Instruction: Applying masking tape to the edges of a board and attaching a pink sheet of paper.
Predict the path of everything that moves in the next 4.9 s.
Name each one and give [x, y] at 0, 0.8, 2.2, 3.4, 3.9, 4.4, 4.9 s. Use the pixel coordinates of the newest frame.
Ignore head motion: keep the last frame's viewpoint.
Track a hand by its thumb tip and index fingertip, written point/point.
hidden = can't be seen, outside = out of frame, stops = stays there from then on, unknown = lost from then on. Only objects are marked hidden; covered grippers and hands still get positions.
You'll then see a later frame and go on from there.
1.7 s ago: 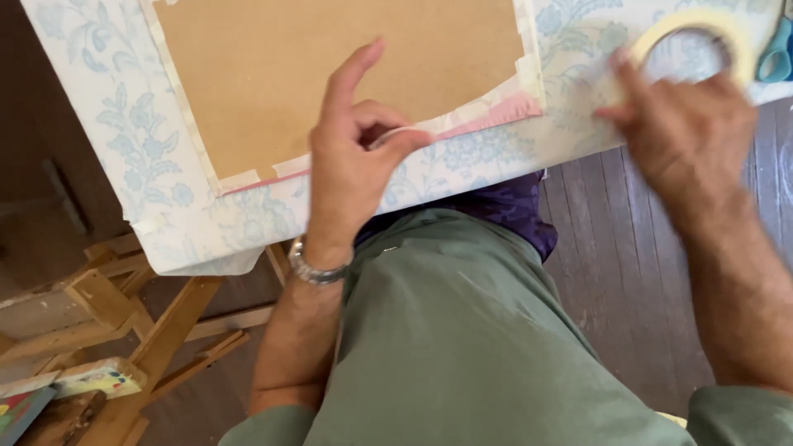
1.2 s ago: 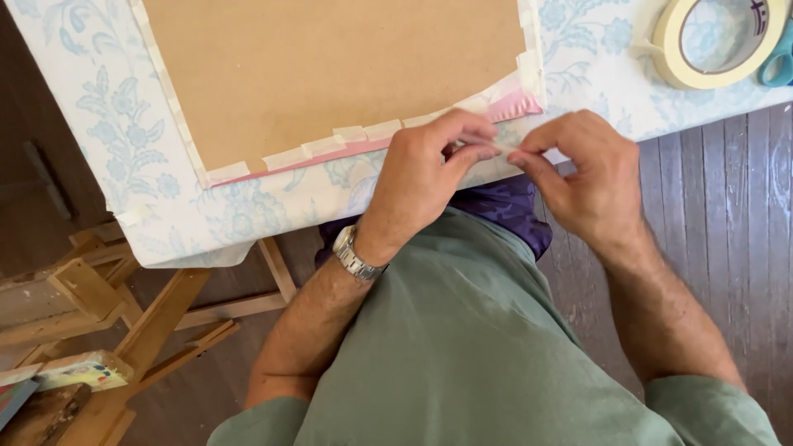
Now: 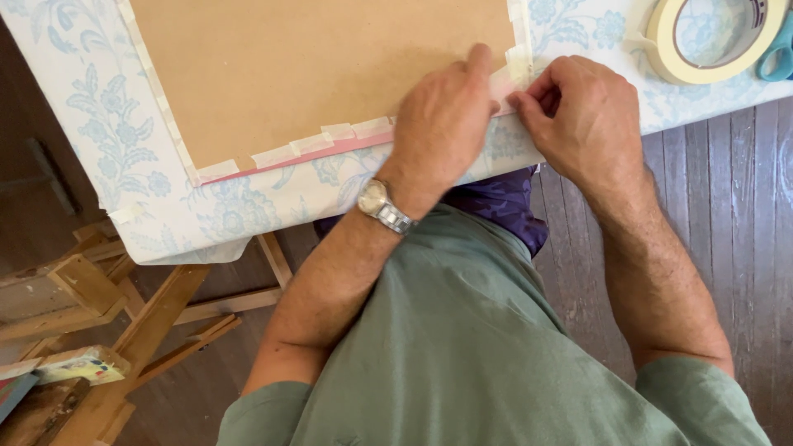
board covered with pink sheet: [325, 56] [325, 56] [345, 36] outside outside outside outside
left hand: [500, 108]/[480, 82] [399, 92]/[383, 68] [141, 212]/[113, 198] outside/[5, 75] outside outside outside
right hand: [522, 97]/[543, 109] [489, 113]/[523, 114] [693, 79]/[687, 26] outside outside outside outside

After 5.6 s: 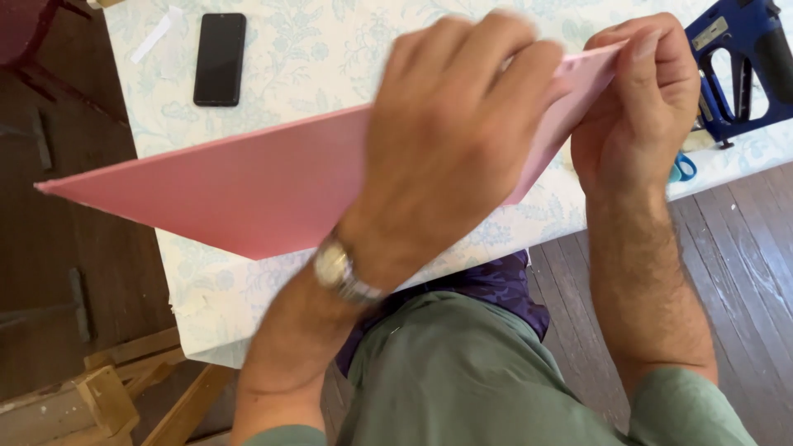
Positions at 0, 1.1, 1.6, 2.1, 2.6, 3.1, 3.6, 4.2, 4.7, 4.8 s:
board covered with pink sheet: [316, 183] [322, 188] [297, 193] [310, 185] [314, 192] [304, 190] [373, 171] [357, 151] [383, 154] [377, 155]
left hand: [552, 66]/[540, 70] [553, 116]/[555, 109] [532, 140]/[523, 140] [550, 118]/[514, 133] [550, 121]/[546, 132] [563, 129]/[559, 90] [5, 225]/[15, 181] [142, 163]/[172, 145] [183, 185]/[220, 173] [177, 186]/[218, 173]
right hand: [642, 35]/[612, 47] [581, 79]/[596, 89] [606, 121]/[602, 105] [646, 108]/[631, 76] [638, 86]/[637, 97] [667, 80]/[606, 77] [649, 68]/[610, 75] [547, 8]/[556, 1] [537, 32]/[529, 28] [543, 62]/[533, 54]

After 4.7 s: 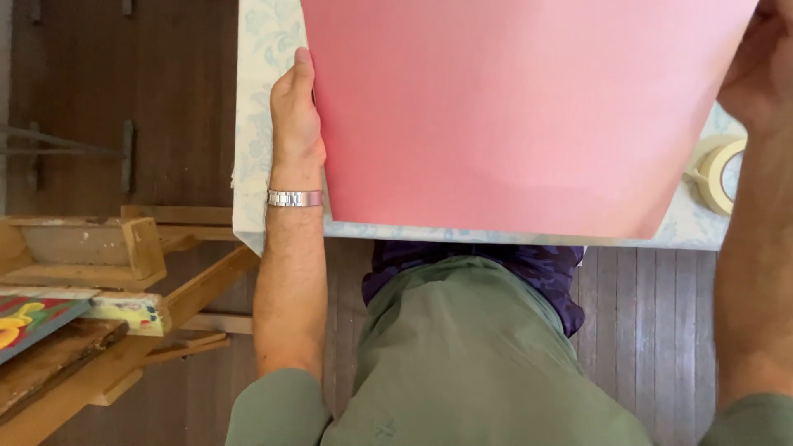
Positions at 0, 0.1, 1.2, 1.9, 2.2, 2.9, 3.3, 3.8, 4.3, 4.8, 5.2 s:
board covered with pink sheet: [508, 93] [502, 91] [494, 100] [506, 98] [495, 107] [496, 120] [469, 114] [485, 111] [471, 110] [471, 113] [472, 116]
left hand: [300, 53]/[335, 56] [295, 52]/[332, 55] [306, 91]/[353, 74] [291, 102]/[332, 81] [294, 96]/[344, 84] [316, 93]/[360, 80] [277, 96]/[332, 56] [345, 101]/[349, 64] [337, 99]/[341, 64] [338, 98]/[348, 64] [331, 101]/[343, 67]
right hand: [745, 6]/[731, 0] [734, 44]/[718, 34] [746, 129]/[659, 105] [743, 134]/[651, 99] unknown

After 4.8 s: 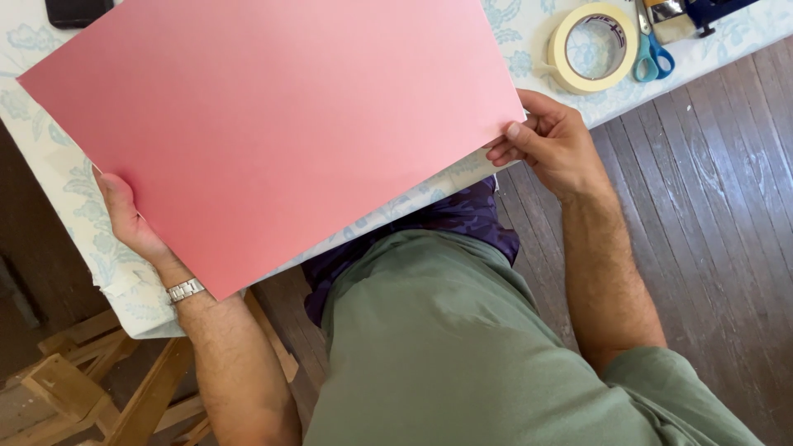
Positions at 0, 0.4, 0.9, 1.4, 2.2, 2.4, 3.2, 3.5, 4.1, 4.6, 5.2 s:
board covered with pink sheet: [285, 109] [287, 112] [290, 104] [353, 167] [298, 90] [297, 108] [386, 144] [367, 134] [404, 114] [357, 156] [338, 109]
left hand: [110, 168]/[107, 120] [111, 172]/[114, 122] [94, 170]/[104, 125] [103, 185]/[87, 180] [116, 257]/[128, 232] [73, 329]/[49, 321] [372, 116]/[366, 99] [360, 99]/[350, 76] [335, 101]/[346, 70] [192, 250]/outside [99, 164]/[124, 148]
right hand: [504, 128]/[493, 93] [506, 147]/[492, 109] [527, 123]/[506, 98] [536, 32]/[536, 18] outside outside [662, 23]/[684, 10] outside [546, 243]/[531, 225] [510, 115]/[574, 13] [499, 39]/[490, 10]

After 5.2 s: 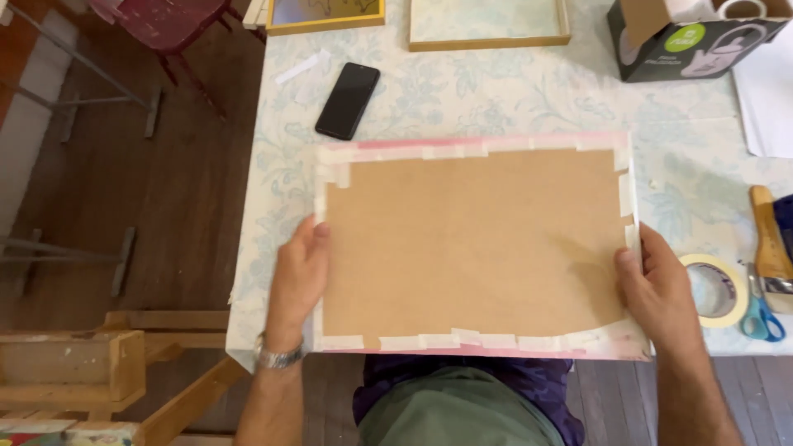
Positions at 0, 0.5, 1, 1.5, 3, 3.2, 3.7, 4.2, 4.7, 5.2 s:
board covered with pink sheet: [478, 248] [493, 263] [492, 260] [484, 261] stops
black smartphone: [347, 100] [347, 100] [347, 100] [469, 100] [556, 100] [586, 101] [657, 124] [652, 125] [645, 122] [646, 123]
left hand: [323, 223]/[330, 216] [364, 198]/[379, 198] [360, 170]/[322, 141] [451, 129]/[443, 96] [529, 139]/[518, 75] [565, 144]/[553, 85] [579, 140]/[564, 88] [344, 125]/[332, 111] stops
right hand: [627, 252]/[621, 228] [639, 276]/[622, 259] [629, 265]/[625, 236] [616, 263]/[622, 237] [617, 260]/[623, 238] [617, 260]/[623, 239] [620, 256]/[625, 237] [634, 155]/[689, 147] [625, 127]/[680, 114] [613, 158]/[688, 125]

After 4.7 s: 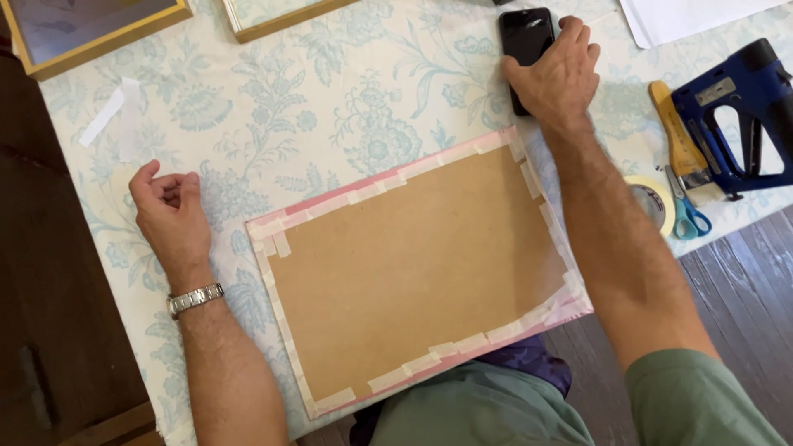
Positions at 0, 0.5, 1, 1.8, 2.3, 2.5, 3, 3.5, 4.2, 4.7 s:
black smartphone: [528, 52] [530, 59] [539, 63] [549, 52] stops
gold picture frame with clear glass: [283, 12] [283, 12] [283, 12] [283, 12] [283, 12] [283, 12] [283, 12] [283, 12] outside [311, 40]
left hand: [190, 176]/[158, 164] [186, 175]/[156, 164] [186, 175]/[158, 164] [189, 176]/[162, 162] [190, 176]/[162, 162] [189, 176]/[163, 162] [188, 176]/[163, 162] [190, 164]/[174, 154] [255, 49]/[208, 24] [262, 155]/[234, 129]
right hand: [509, 60]/[559, 28] [509, 102]/[571, 41] [523, 103]/[581, 53] [524, 111]/[587, 59] [523, 112]/[584, 60] [524, 112]/[585, 60] [523, 111]/[578, 63] [505, 97]/[543, 47] outside [448, 76]/[457, 48]

